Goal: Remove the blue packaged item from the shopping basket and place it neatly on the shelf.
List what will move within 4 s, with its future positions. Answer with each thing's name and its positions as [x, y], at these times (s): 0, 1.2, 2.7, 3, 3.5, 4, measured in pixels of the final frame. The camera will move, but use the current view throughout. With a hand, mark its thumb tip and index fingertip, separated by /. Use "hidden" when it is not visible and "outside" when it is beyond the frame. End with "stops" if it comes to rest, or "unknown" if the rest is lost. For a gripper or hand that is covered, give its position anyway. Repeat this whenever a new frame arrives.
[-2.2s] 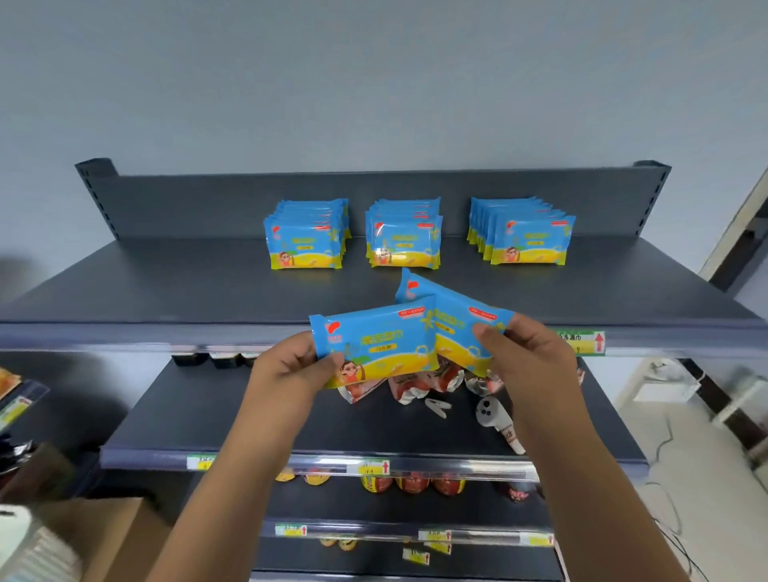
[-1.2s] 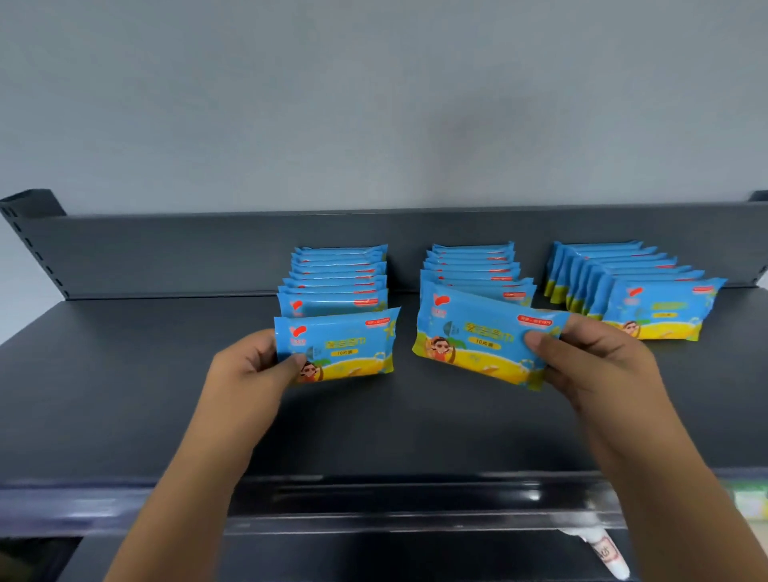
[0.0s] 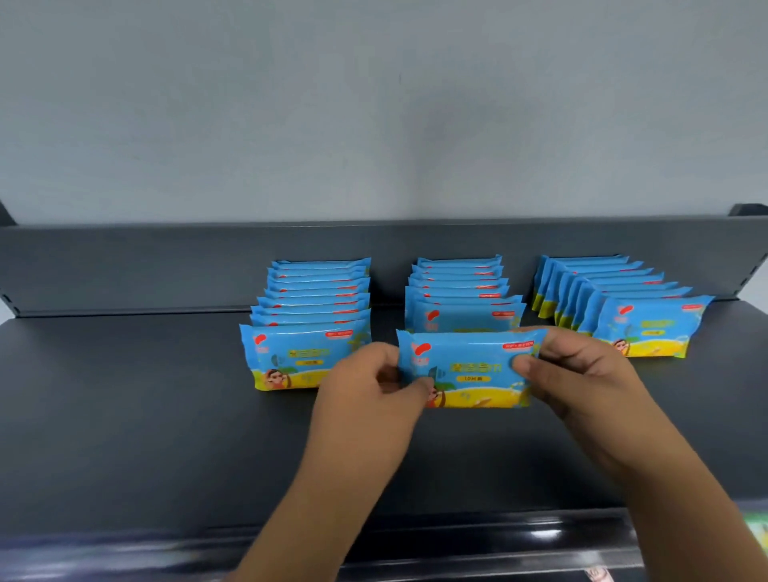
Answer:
blue and yellow wipes pack: [470, 370] [481, 346] hidden hidden hidden hidden
left hand: [429, 385]/[424, 372] [453, 351]/[427, 308] unknown
right hand: [518, 365]/[498, 342] [499, 358]/[524, 278] unknown

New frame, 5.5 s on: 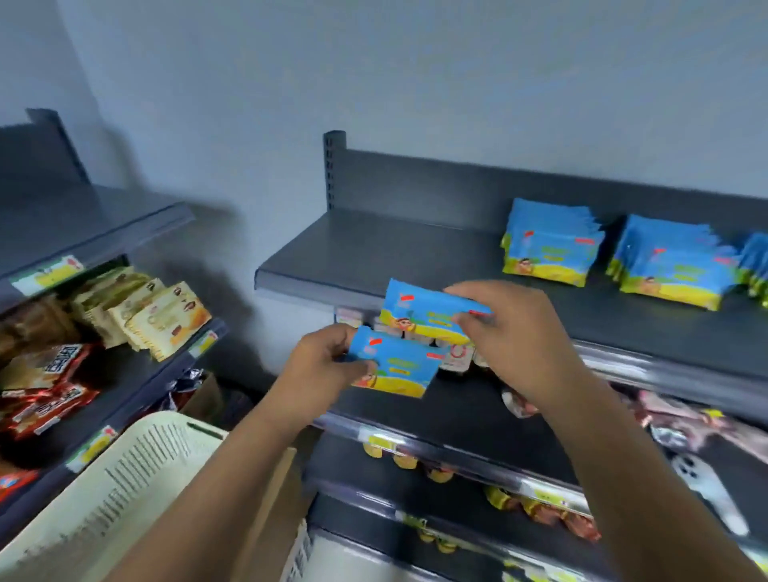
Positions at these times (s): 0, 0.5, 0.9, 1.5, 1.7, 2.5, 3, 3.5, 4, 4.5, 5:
blue and yellow wipes pack: [394, 362] [767, 370] outside outside outside outside outside stops
blue and yellow wipes pack: [432, 313] outside outside outside outside outside hidden hidden hidden hidden hidden
left hand: [366, 371]/[369, 359] [716, 370]/[720, 356] outside outside outside outside outside [685, 322]/[632, 277] [320, 443]/[222, 417] [90, 503]/[19, 500] outside
right hand: [461, 316]/[445, 298] outside outside outside outside outside outside [714, 297]/[684, 258] [324, 422]/[302, 362] [152, 446]/[140, 411] [173, 485]/[180, 482]

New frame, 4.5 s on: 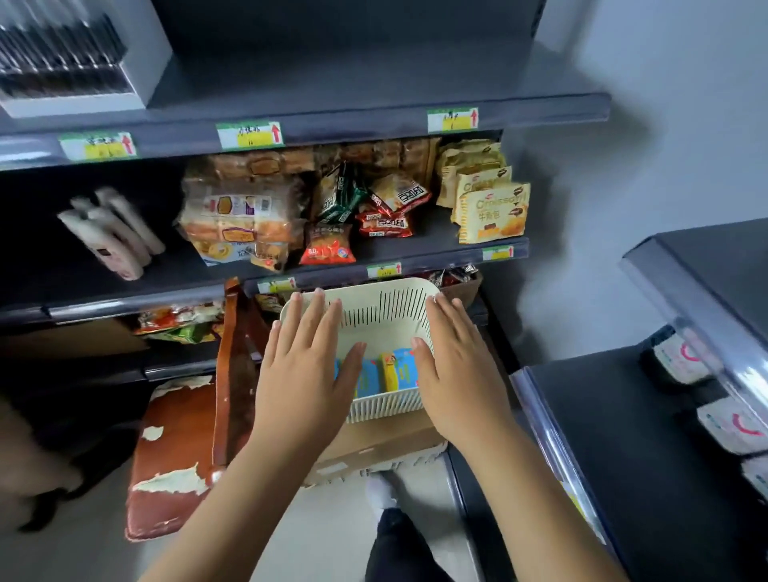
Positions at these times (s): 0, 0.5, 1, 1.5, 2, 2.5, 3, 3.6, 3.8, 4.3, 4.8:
blue and yellow wipes pack: hidden [331, 361] [332, 380] [339, 317] [362, 254] [454, 317] outside hidden hidden hidden hidden
blue and yellow wipes pack: [401, 368] [401, 368] [395, 369] [394, 324] [452, 239] [587, 324] hidden hidden hidden hidden hidden
left hand: [360, 342]/[335, 296] [328, 351]/[315, 340] [321, 378]/[323, 357] [323, 315]/[314, 304] [346, 258]/[343, 252] [429, 319]/[430, 311] outside unknown
right hand: [419, 337]/[431, 295] [403, 346]/[408, 347] [405, 371]/[409, 367] [411, 331]/[403, 317] [480, 253]/[476, 234] [627, 368]/[633, 335] unknown

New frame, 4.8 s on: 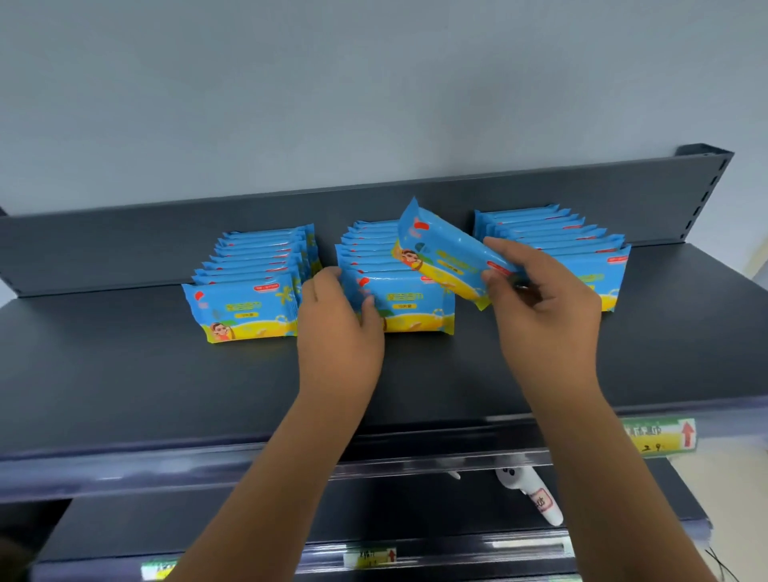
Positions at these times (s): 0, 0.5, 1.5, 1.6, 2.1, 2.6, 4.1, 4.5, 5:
blue and yellow wipes pack: [454, 254] [270, 303] [240, 315] stops
left hand: [369, 294]/[338, 268] [232, 316]/[214, 304] [168, 321]/[128, 300] [134, 333]/[77, 301] outside outside outside outside outside
right hand: [492, 273]/[490, 240] [303, 288]/[300, 269] [212, 295]/[241, 251] [162, 314]/[191, 263] outside outside outside outside outside

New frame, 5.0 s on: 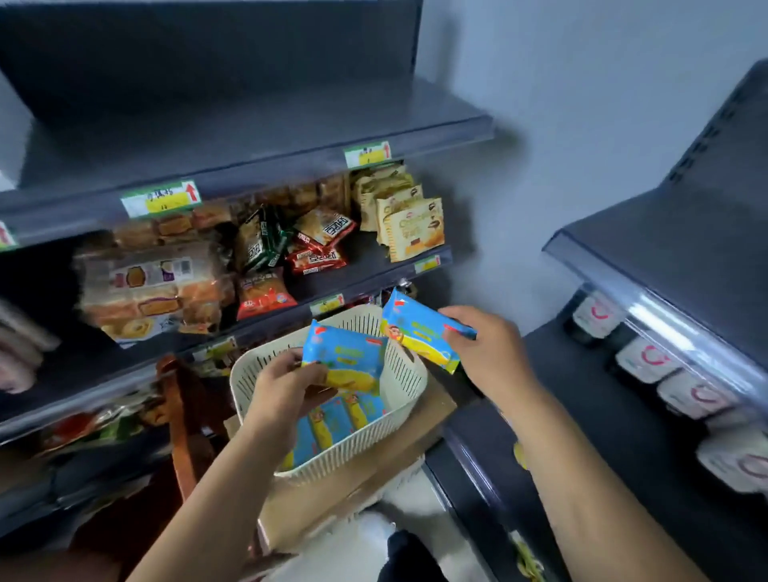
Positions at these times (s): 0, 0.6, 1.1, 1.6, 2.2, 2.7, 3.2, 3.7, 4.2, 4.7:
blue and yellow wipes pack: [344, 358] [735, 430] outside hidden hidden hidden hidden hidden hidden hidden
blue and yellow wipes pack: [425, 330] outside hidden hidden hidden hidden hidden hidden hidden hidden
left hand: [324, 372]/[323, 365] [677, 431]/[671, 401] outside unknown
right hand: [451, 332]/[440, 315] outside unknown

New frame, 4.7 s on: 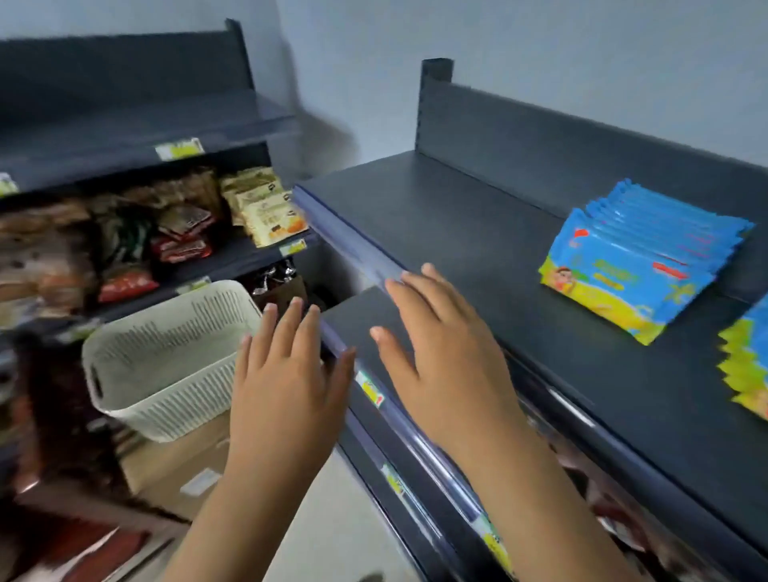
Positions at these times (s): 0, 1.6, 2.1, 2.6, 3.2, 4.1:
blue and yellow wipes pack: hidden [172, 338] [172, 338] [179, 362] [176, 342] [135, 231]
blue and yellow wipes pack: hidden [223, 356] [220, 347] [222, 354] [226, 338] [266, 234]
left hand: [349, 352]/[312, 313] [211, 370]/[218, 361] [210, 348]/[207, 342] [188, 390]/[190, 377] [192, 372]/[187, 366] [218, 275]/[222, 264]
right hand: [383, 324]/[395, 284] [225, 353]/[226, 360] unknown

